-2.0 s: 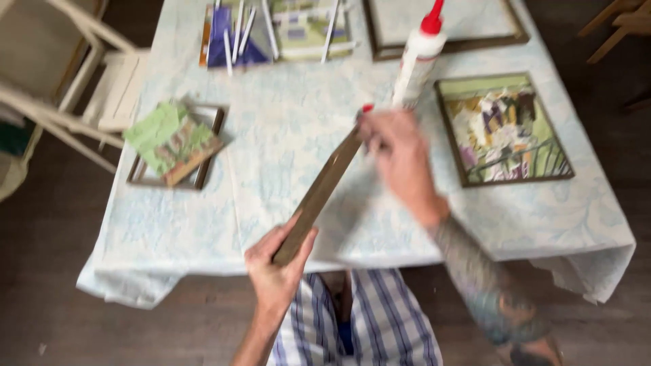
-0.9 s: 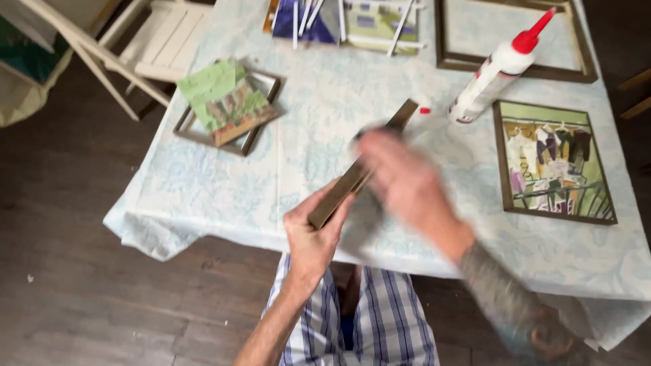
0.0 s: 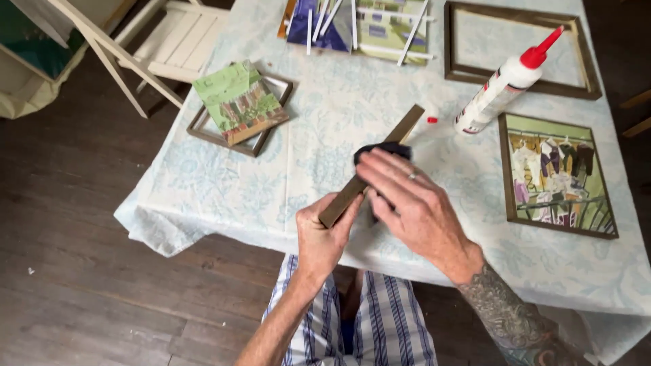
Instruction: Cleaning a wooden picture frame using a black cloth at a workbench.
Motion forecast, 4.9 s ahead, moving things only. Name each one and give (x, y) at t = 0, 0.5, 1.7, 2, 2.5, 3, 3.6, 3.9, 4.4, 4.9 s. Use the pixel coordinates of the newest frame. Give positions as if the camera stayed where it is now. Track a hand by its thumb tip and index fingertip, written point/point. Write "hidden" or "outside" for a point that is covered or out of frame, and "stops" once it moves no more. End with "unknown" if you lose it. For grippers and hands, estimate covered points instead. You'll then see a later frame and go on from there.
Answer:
empty brown wooden picture frame: (371, 167) (369, 168) (365, 168) (364, 168) (363, 166) (365, 167) (361, 168) (364, 173) stops
black cloth: (380, 159) (348, 181) (330, 197) (347, 175) (381, 129) (339, 184) (365, 151) (391, 125) (332, 201) (411, 111)
left hand: (355, 203)/(352, 211) (353, 216)/(350, 220) (354, 213)/(352, 216) (356, 210)/(355, 223) (357, 204)/(354, 209) (356, 207)/(355, 206) (356, 208)/(355, 209) (360, 204)/(359, 205) stops
right hand: (360, 206)/(349, 181) (349, 219)/(337, 199) (327, 234)/(312, 218) (357, 199)/(347, 181) (375, 171)/(366, 162) (343, 226)/(333, 208) (370, 188)/(354, 167) (383, 164)/(371, 149) (344, 233)/(332, 212) (386, 152)/(376, 136)

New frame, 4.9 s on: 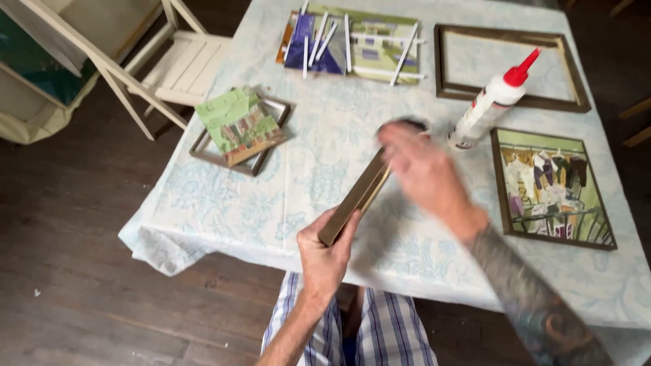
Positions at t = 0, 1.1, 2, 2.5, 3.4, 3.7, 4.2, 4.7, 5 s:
empty brown wooden picture frame: (362, 187) (359, 182) (363, 199) (396, 206) (415, 218) (410, 225) (438, 233) (440, 213) (418, 213)
black cloth: (405, 127) (354, 169) (452, 167) (473, 213) (505, 237) (479, 244) (449, 257) (428, 201) (417, 219)
left hand: (360, 218)/(358, 216) (350, 223)/(349, 223) (328, 239)/(328, 243) (360, 239)/(342, 183) (366, 253)/(350, 212) (384, 255)/(361, 201) (439, 272)/(436, 247) (422, 252)/(420, 237) (419, 258)/(408, 244)
right hand: (382, 166)/(372, 151) (362, 196)/(353, 180) (468, 144)/(450, 139) (496, 180)/(467, 190) (539, 208)/(500, 205) (501, 216)/(477, 213) (433, 235)/(440, 225) (419, 235)/(425, 223) (442, 259)/(440, 223)

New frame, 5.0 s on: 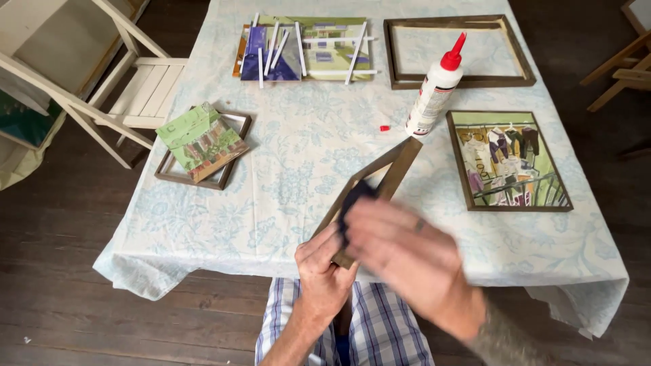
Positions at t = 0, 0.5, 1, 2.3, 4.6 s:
empty brown wooden picture frame: (366, 201) (358, 218) (360, 210) (346, 198) (303, 289)
black cloth: (356, 206) (388, 179) (383, 166) (357, 145) (338, 215)
left hand: (372, 244)/(361, 233) (369, 258)/(358, 243) (363, 245)/(356, 229) (348, 221)/(348, 235) (316, 330)/(302, 311)
right hand: (384, 241)/(377, 207) (379, 208)/(388, 197) (376, 190)/(377, 178) (370, 181)/(366, 158) (337, 269)/(335, 252)

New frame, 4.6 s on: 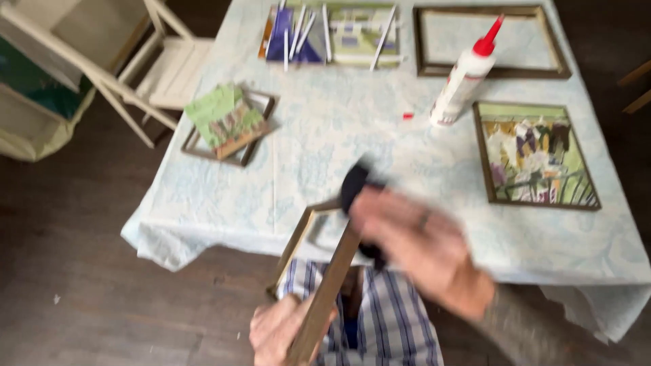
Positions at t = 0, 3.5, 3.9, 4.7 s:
empty brown wooden picture frame: (320, 269) (311, 254) (309, 247) (305, 245)
black cloth: (361, 198) (362, 203) (350, 229) (374, 248)
left hand: (331, 310)/(319, 291) (319, 306)/(320, 274) (326, 286)/(329, 267) (330, 328)/(337, 272)
right hand: (357, 251)/(357, 233) (365, 242)/(361, 221) (404, 199)/(365, 185) (367, 219)/(375, 197)

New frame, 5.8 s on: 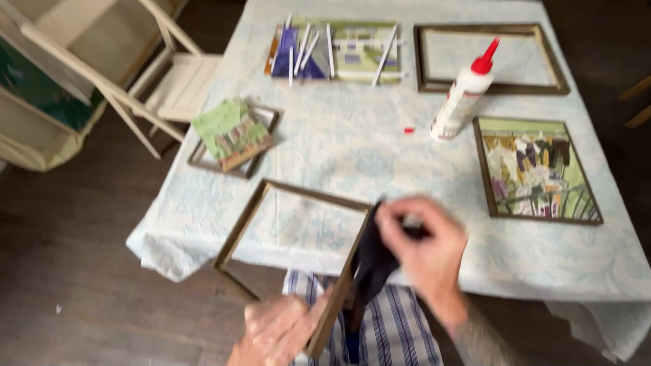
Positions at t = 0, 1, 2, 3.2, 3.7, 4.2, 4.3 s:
empty brown wooden picture frame: (295, 259) (326, 204) (335, 199) stops
black cloth: (377, 254) (379, 248) (397, 205) (382, 185) (381, 193) (370, 235) (369, 225)
left hand: (335, 334)/(326, 286) (359, 239)/(354, 245) (369, 259)/(373, 234) (371, 254)/(374, 233) (370, 255)/(356, 242) (371, 252)/(350, 243) (371, 251)/(350, 241)
right hand: (379, 223)/(380, 221) (381, 215)/(381, 213) (393, 213)/(385, 207) (393, 186)/(395, 183) (385, 194)/(386, 195) (369, 240)/(375, 241) (373, 226)/(380, 227)

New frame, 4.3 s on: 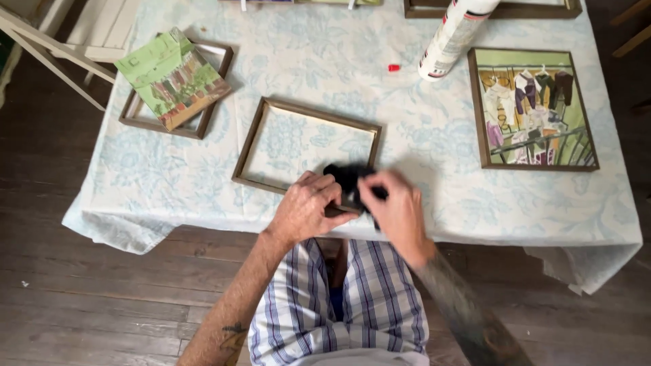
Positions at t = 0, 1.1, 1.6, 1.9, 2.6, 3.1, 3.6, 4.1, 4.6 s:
black cloth: (353, 183) (360, 185) (368, 156) (361, 186) (357, 188) (356, 189) (360, 175) (371, 141) (370, 137)
right hand: (358, 184)/(365, 185) (356, 186)/(366, 189) (366, 154)/(376, 158) (360, 179)/(367, 184) (355, 187)/(364, 193) (355, 198)/(363, 203) (357, 175)/(367, 181) (373, 125)/(381, 129) (379, 132)/(384, 137)

